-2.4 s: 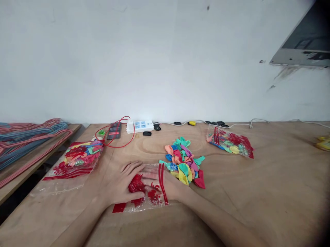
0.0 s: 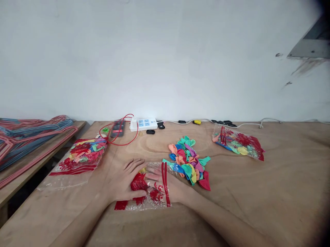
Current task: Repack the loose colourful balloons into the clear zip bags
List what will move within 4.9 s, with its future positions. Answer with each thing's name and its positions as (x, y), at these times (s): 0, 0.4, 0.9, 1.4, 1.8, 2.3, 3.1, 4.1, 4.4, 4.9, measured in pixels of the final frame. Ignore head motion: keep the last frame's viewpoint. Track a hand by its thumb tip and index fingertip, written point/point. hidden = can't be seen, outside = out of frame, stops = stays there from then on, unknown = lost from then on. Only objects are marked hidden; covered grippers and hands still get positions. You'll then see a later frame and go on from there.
clear zip bag with red print: (147, 187) (146, 181) (145, 180) (145, 179) (145, 180) (145, 178) (143, 178) (143, 178) (143, 178) (144, 180)
blue balloon: (180, 146) (180, 146) (180, 146) (180, 146) (180, 146) (180, 146) (180, 146) (187, 147) (188, 153) (186, 153)
left hand: (145, 193)/(148, 164) (143, 190)/(144, 160) (142, 187)/(143, 160) (142, 187)/(143, 159) (142, 186)/(143, 160) (142, 186)/(143, 159) (140, 185)/(141, 160) (140, 185)/(142, 160) (140, 184)/(142, 160) (141, 187)/(142, 161)
right hand: (150, 194)/(143, 186) (189, 164)/(181, 162) (185, 162)/(180, 163) (183, 163)/(179, 164) (180, 168)/(179, 167) (192, 156)/(189, 156) (184, 158)/(182, 159) (192, 141)/(188, 139) (192, 148)/(187, 145) (192, 149)/(192, 146)

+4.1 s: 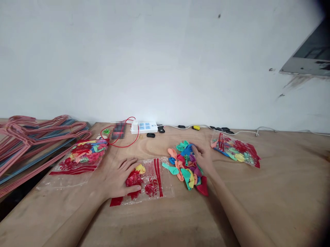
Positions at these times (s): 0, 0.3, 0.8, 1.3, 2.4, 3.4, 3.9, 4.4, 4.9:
clear zip bag with red print: (143, 180) (143, 180) (143, 183) (145, 186) (144, 191) (144, 185) stops
blue balloon: (187, 151) (187, 157) (186, 157) (166, 176) hidden (151, 172) stops
left hand: (139, 187)/(142, 162) (139, 187)/(142, 162) (140, 190)/(141, 164) (141, 194)/(144, 166) (142, 197)/(147, 167) (139, 188)/(143, 164) stops
right hand: (192, 145)/(187, 143) (191, 153)/(186, 150) (192, 153)/(191, 151) (171, 170)/(169, 166) (131, 188)/(128, 181) (197, 168)/(194, 168) (190, 170)/(184, 169) (191, 164)/(185, 162) (185, 175)/(180, 173)

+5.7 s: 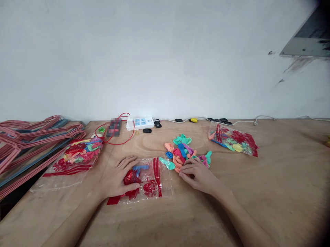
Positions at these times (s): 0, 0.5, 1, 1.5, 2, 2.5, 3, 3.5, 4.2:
clear zip bag with red print: (141, 180) (141, 181) (146, 196) (151, 200) (140, 180) (138, 177) stops
peach balloon: (178, 166) (172, 163) (146, 180) (142, 177) (138, 173) stops
left hand: (138, 184)/(140, 160) (138, 185)/(140, 160) (144, 201)/(149, 170) (149, 207)/(155, 176) (137, 184)/(140, 161) (134, 180)/(137, 158) stops
right hand: (180, 172)/(182, 182) (182, 168)/(176, 163) (156, 205)/(145, 192) (156, 213)/(144, 198) (189, 159)/(183, 160) (197, 158)/(195, 159) (180, 163)/(172, 161) (181, 174)/(177, 176) (175, 166)/(171, 163)

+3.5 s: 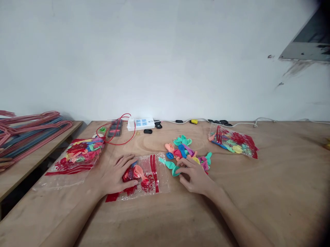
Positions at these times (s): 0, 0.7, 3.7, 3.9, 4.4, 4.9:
clear zip bag with red print: (139, 177) (139, 177) (147, 180) (150, 178) stops
mint green balloon: (169, 164) (169, 162) (144, 172) (148, 172) stops
left hand: (137, 181)/(139, 159) (136, 181)/(139, 158) (140, 209)/(146, 166) (141, 205)/(145, 164) stops
right hand: (182, 174)/(177, 177) (176, 166)/(172, 164) (153, 181)/(148, 177) (181, 170)/(177, 170) (201, 168)/(199, 171) (182, 159)/(178, 156)

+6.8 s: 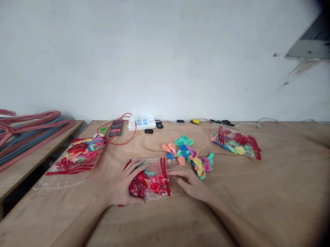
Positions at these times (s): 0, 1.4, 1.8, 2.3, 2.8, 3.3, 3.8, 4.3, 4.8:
clear zip bag with red print: (151, 179) (147, 177) (147, 177) (146, 178) (146, 177) (146, 177) (148, 179) (148, 188) (144, 179)
peach balloon: (181, 161) (191, 168) (182, 159) (165, 145) (166, 146) (167, 147) (171, 167) (149, 181) (149, 172)
left hand: (143, 205)/(147, 165) (140, 200)/(143, 163) (140, 201)/(144, 163) (140, 201)/(144, 163) (141, 201)/(144, 164) (141, 201)/(144, 163) (141, 203)/(146, 164) (143, 211)/(150, 170) (139, 196)/(142, 162)
right hand: (175, 177)/(165, 174) (185, 160)/(185, 156) (180, 152)/(180, 154) (165, 145)/(164, 140) (160, 153)/(160, 152) (171, 148)/(166, 147) (175, 170)/(169, 167) (146, 196)/(140, 192) (186, 166)/(177, 163)

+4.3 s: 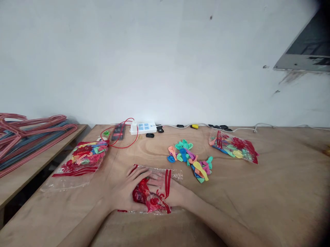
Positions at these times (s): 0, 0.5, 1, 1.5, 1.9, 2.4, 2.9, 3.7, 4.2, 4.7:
clear zip bag with red print: (150, 190) (146, 181) (145, 179) (145, 179) (145, 179) (145, 178) (145, 178) (145, 178) (148, 186) (160, 205)
peach balloon: (153, 180) (153, 172) (153, 172) (153, 172) (153, 172) (153, 172) (153, 172) (153, 172) (153, 172) hidden
blue balloon: (183, 153) (183, 153) (183, 153) (183, 153) (183, 153) (187, 154) (184, 154) (187, 154) (158, 179) hidden
left hand: (145, 213)/(152, 173) (141, 198)/(144, 165) (140, 194)/(143, 164) (141, 195)/(144, 164) (140, 193)/(143, 164) (140, 193)/(143, 164) (141, 193)/(143, 164) (139, 192)/(142, 164) (144, 204)/(148, 169) (152, 225)/(161, 184)
right hand: (148, 198)/(142, 194) (186, 169)/(177, 166) (194, 160)/(190, 157) (187, 164)/(183, 159) (175, 170)/(171, 165) (194, 155)/(193, 150) (184, 157)/(181, 154) (188, 156)/(184, 150) (166, 192)/(157, 188) (155, 224)/(145, 211)

